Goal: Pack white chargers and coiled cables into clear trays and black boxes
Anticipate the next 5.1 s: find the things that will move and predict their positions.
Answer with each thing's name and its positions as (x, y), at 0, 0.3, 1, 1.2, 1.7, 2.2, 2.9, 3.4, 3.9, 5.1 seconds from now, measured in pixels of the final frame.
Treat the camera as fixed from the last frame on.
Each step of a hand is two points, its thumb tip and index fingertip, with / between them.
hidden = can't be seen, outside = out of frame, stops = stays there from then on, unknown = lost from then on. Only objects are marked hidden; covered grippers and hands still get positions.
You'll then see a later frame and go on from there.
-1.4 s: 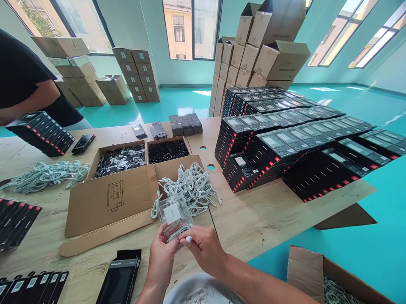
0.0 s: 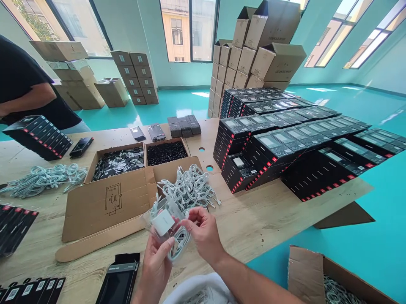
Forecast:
coiled white cable: (179, 241) (172, 246) (173, 253) (175, 257) (174, 255) (176, 256) (176, 252) (172, 252) (175, 252) (152, 246)
black windowed retail box: (119, 282) (119, 282) (119, 282) (119, 282) (119, 282) (119, 282) (119, 282) (119, 282) (119, 282) (125, 288)
left hand: (173, 234)/(167, 216) (169, 235)/(161, 214) (169, 240)/(167, 219) (171, 245)/(170, 222) (169, 246)/(168, 219) (173, 245)/(171, 218) (176, 244)/(172, 218) (167, 246)/(171, 218) (171, 244)/(174, 219) (136, 277)/(132, 256)
right hand: (182, 220)/(186, 217) (172, 218)/(166, 221) (175, 221)/(170, 223) (178, 225)/(177, 229) (182, 249)/(171, 218) (184, 232)/(173, 219) (185, 230)/(174, 217) (174, 248)/(176, 209) (180, 250)/(173, 234) (179, 222)/(181, 209)

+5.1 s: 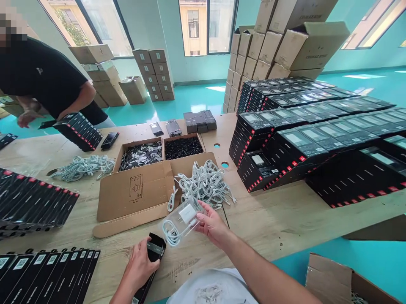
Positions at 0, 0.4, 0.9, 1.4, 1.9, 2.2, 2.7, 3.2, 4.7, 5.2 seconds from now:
clear tray with white charger: (184, 218) (184, 208) (179, 222) (184, 227) (194, 208) (202, 245) (203, 241) (204, 245) hidden hidden
coiled white cable: (171, 233) (170, 220) (178, 223) (187, 227) (197, 231) (213, 241) (213, 238) (214, 241) hidden hidden
black windowed retail box: (148, 266) (156, 248) (172, 241) (183, 234) (198, 249) (205, 249) (206, 251) (207, 255) (254, 171) (259, 168)
black windowed retail box: hidden hidden hidden hidden hidden hidden hidden hidden outside (75, 271)
left hand: (156, 258)/(152, 239) (164, 250)/(157, 219) (179, 247)/(158, 222) (191, 244)/(167, 224) (194, 229)/(171, 196) (192, 224)/(191, 218) (188, 220)/(187, 221) (193, 215)/(193, 217) outside unknown
right hand: (196, 214)/(197, 201) (192, 210)/(195, 193) (197, 216)/(190, 203) (193, 227)/(181, 219) (201, 193)/(201, 197) (202, 202)/(204, 200) (209, 216)/(212, 216) (205, 210)/(204, 210) (248, 180)/(249, 168) (256, 178)/(258, 170)

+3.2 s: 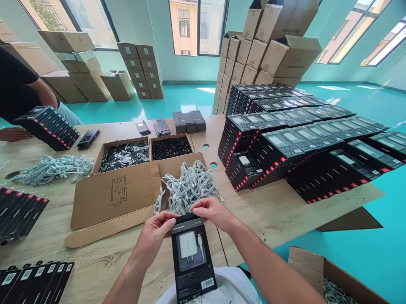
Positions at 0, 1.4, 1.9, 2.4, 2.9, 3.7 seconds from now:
black windowed retail box: (192, 258) (242, 172) (245, 169) stops
black windowed retail box: hidden outside (39, 291) (166, 237) (165, 234) (167, 239)
left hand: (179, 217)/(179, 220) outside unknown
right hand: (192, 212)/(191, 212) (235, 180)/(235, 169) (242, 178)/(244, 171) (178, 250)/(179, 216) (177, 244)/(171, 223) (190, 229)/(184, 211)

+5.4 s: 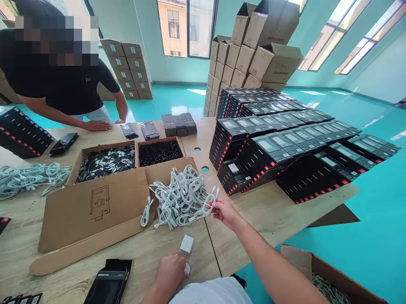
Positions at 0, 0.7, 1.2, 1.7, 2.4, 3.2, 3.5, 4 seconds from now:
coiled white cable: (210, 203) (208, 229) (183, 252) (180, 248) (173, 249) (184, 270) (188, 271) (179, 266)
right hand: (211, 205)/(209, 205) (210, 232)/(208, 227) (186, 235)/(187, 246) (189, 238)/(183, 243) (194, 221)/(197, 224) (205, 265)/(207, 270) (208, 256)/(206, 264) (196, 271)/(199, 272)

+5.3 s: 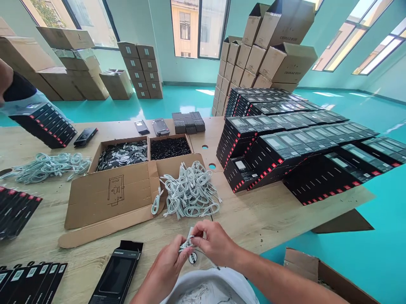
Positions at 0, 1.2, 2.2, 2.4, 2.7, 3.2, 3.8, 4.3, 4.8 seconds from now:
clear tray with white charger: (192, 244) (192, 244) (192, 244) (192, 244) (196, 239) (184, 209) (180, 214) (171, 221) (169, 222)
coiled white cable: (188, 244) (190, 244) (197, 236) (207, 228) (214, 222) (197, 223) (190, 232) (181, 241) (180, 239)
left hand: (191, 244)/(187, 253) (195, 250)/(197, 246) (196, 234)/(198, 234) (186, 237)/(182, 247) (187, 251)/(183, 249) (187, 227)/(183, 210) (190, 227)/(185, 216) (175, 224)/(174, 209) (172, 222)/(165, 206)
right hand: (192, 241)/(190, 244) (193, 243)/(190, 237) (197, 208)/(193, 212) (208, 195)/(202, 205) (212, 201)/(211, 199) (202, 208)/(197, 197) (194, 225)/(191, 212) (186, 225)/(181, 214) (189, 220)/(194, 217)

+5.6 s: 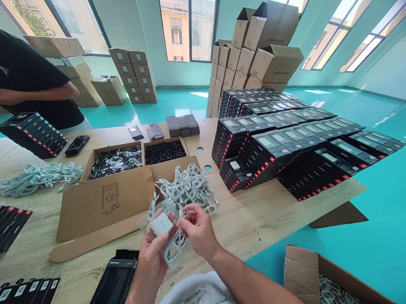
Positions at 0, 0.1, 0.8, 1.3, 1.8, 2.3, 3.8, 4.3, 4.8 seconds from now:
black windowed retail box: (115, 279) (115, 279) (115, 279) (115, 279) (115, 279) (115, 279) (130, 273) (150, 251) (157, 252)
clear tray with white charger: (164, 229) (166, 231) (166, 233) (167, 236) (170, 237) (169, 236) (189, 227) (183, 211) (169, 234)
coiled white cable: (176, 246) (176, 249) (174, 255) (175, 260) (180, 260) (178, 258) (184, 250) (170, 227) hidden
left hand: (170, 229)/(161, 211) (171, 230)/(163, 212) (171, 233)/(165, 216) (171, 237)/(167, 217) (171, 238)/(168, 217) (174, 238)/(168, 217) (139, 266)/(128, 244) (164, 251)/(154, 221) unknown
right hand: (178, 222)/(182, 212) (176, 223)/(174, 216) (177, 227)/(170, 222) (184, 251)/(174, 221) (189, 239)/(175, 224) (184, 236)/(175, 223) (198, 217)/(196, 207) (193, 210)/(194, 197) (180, 232)/(174, 221)

